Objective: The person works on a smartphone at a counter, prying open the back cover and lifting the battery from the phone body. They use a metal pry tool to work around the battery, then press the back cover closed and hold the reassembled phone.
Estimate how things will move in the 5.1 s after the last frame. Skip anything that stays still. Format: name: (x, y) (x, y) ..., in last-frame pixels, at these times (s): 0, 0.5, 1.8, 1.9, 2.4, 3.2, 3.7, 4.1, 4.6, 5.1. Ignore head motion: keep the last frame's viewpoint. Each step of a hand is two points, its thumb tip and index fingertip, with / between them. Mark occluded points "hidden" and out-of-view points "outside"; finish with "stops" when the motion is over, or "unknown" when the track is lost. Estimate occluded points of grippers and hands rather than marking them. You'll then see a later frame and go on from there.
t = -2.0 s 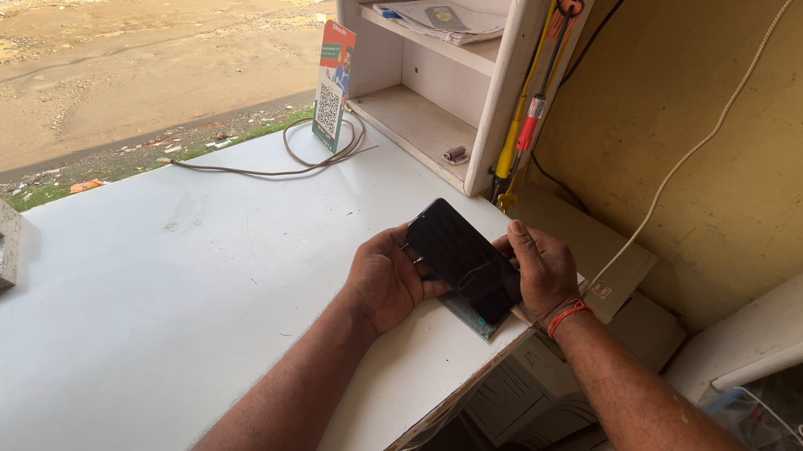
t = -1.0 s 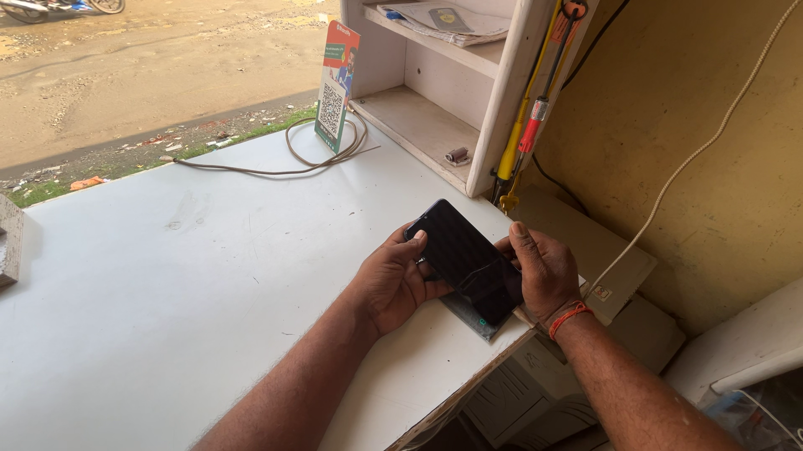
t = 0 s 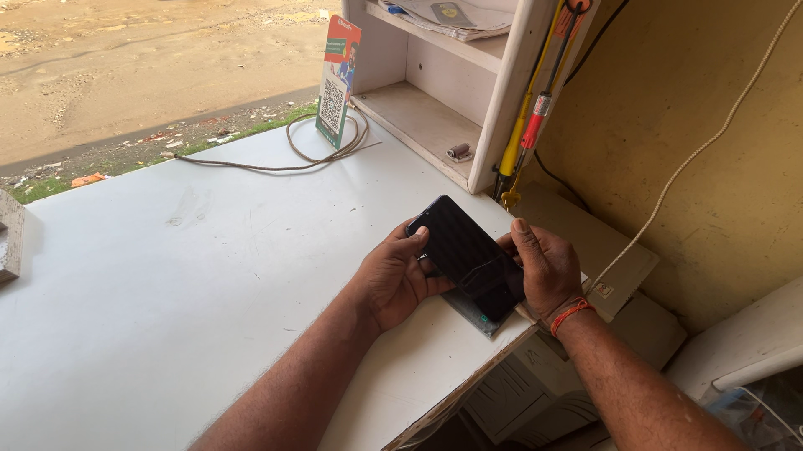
left hand: (424, 227)/(439, 217) (425, 225)/(439, 216) (424, 225)/(438, 217) (424, 224)/(440, 216) (425, 223)/(439, 217) (425, 225)/(439, 216) (426, 225)/(438, 216) (426, 225)/(440, 216) (415, 215)/(443, 222) (401, 213)/(445, 223)

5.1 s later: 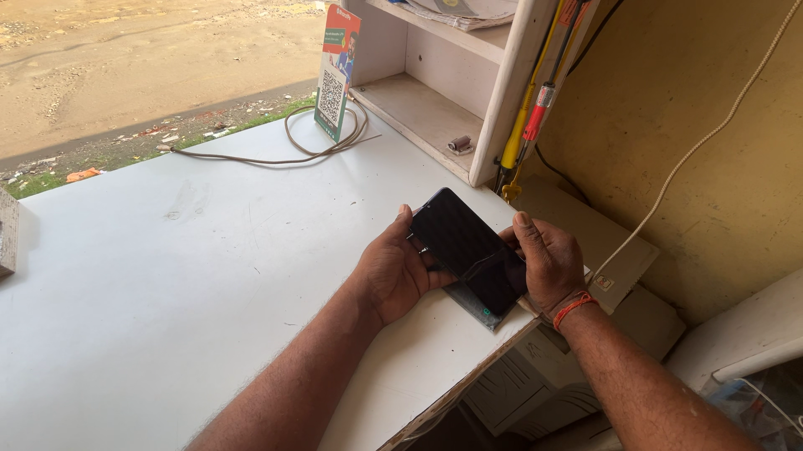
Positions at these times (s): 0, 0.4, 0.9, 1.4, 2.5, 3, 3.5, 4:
black smartphone with open back: (468, 251) (466, 250) (467, 256) (472, 256) (490, 267) stops
left hand: (402, 207)/(446, 216) (396, 209)/(442, 215) (428, 221)/(436, 216) (435, 246)/(431, 213) (443, 259)/(453, 240) stops
right hand: (520, 212)/(500, 242) (520, 212)/(500, 242) (523, 216)/(502, 240) (508, 270)/(508, 262) (487, 244)/(484, 248) stops

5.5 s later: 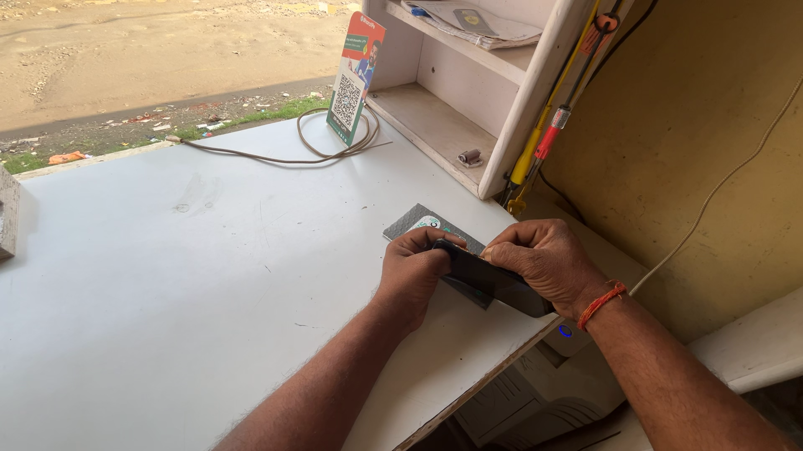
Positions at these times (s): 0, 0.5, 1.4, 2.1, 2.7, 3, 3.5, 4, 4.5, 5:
black smartphone with open back: (492, 279) (492, 279) (492, 280) (461, 254) (466, 284) (471, 285) (473, 286) stops
flat gray packet with green print: (433, 231) (433, 231) (433, 231) (432, 227) (455, 258) (468, 253) stops
left hand: (445, 265)/(458, 248) (445, 265)/(458, 247) (445, 265)/(456, 248) (405, 229)/(381, 196) (430, 255)/(411, 252) (439, 270)/(424, 262) (428, 269)/(428, 259) (426, 294)/(433, 265) (431, 300)/(434, 272) (432, 300)/(435, 275)
right hand: (490, 254)/(489, 258) (488, 255)/(487, 259) (487, 254)/(486, 260) (476, 281)/(466, 255) (489, 320)/(478, 277) (495, 318)/(485, 280) (488, 339)/(474, 307) (496, 345)/(477, 317) (466, 332)/(471, 314) (495, 329)/(476, 331)

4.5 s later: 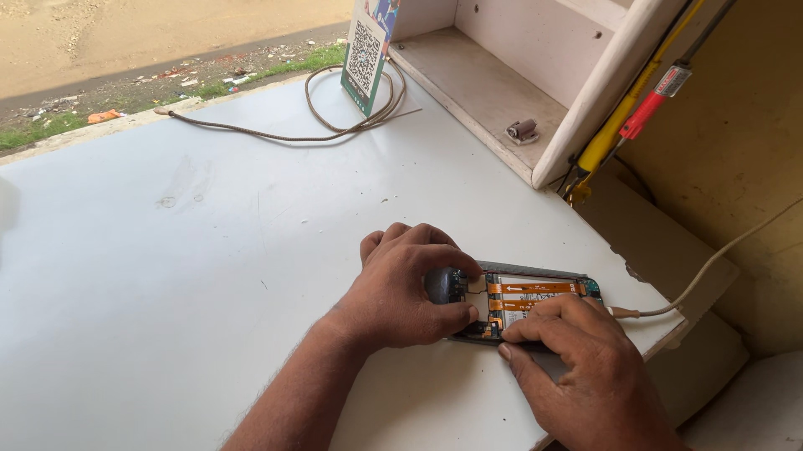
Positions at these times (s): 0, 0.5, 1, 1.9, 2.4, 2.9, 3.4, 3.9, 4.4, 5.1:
right hand: (508, 357)/(516, 335) (546, 355)/(519, 350) (573, 340)/(515, 340) (564, 340)/(509, 340) (515, 383)/(512, 337) (503, 368)/(504, 341) (509, 378)/(508, 336) (500, 386)/(493, 351) (500, 381)/(492, 344) (506, 382)/(502, 350)

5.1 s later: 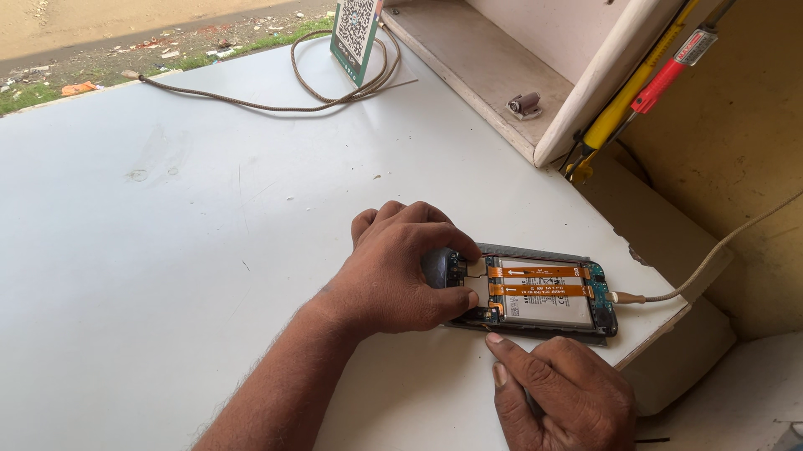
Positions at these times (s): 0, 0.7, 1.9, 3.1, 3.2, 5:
black smartphone with open back: (531, 293) (531, 293) (533, 295) (535, 296) (536, 297) (516, 284)
left hand: (465, 307)/(469, 265) (462, 306)/(469, 267) (440, 294)/(468, 257) (435, 297)/(469, 252) (438, 307)/(470, 253) (469, 324)/(455, 246)

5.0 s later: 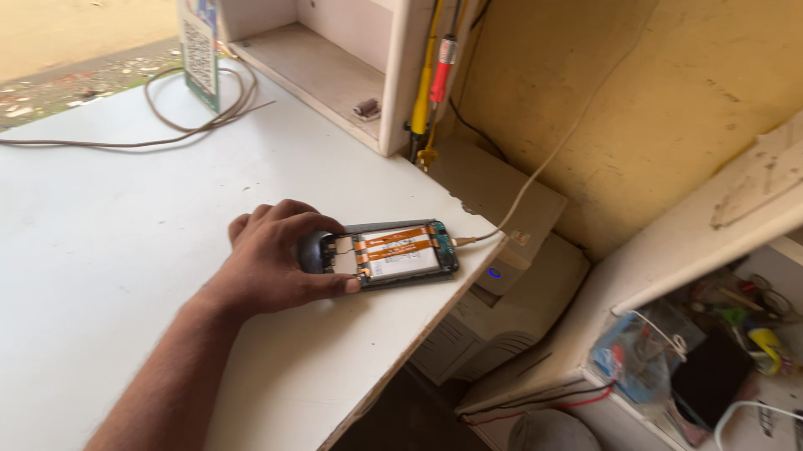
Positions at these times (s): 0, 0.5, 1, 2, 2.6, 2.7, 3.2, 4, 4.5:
metal pry tool: hidden hidden hidden (453, 319) (441, 330) (439, 333) (435, 334) (427, 337) (423, 338)
left hand: (354, 295)/(335, 236) (365, 298)/(345, 238) (365, 300)/(345, 237) (362, 298)/(348, 238) (361, 304)/(345, 241) stops

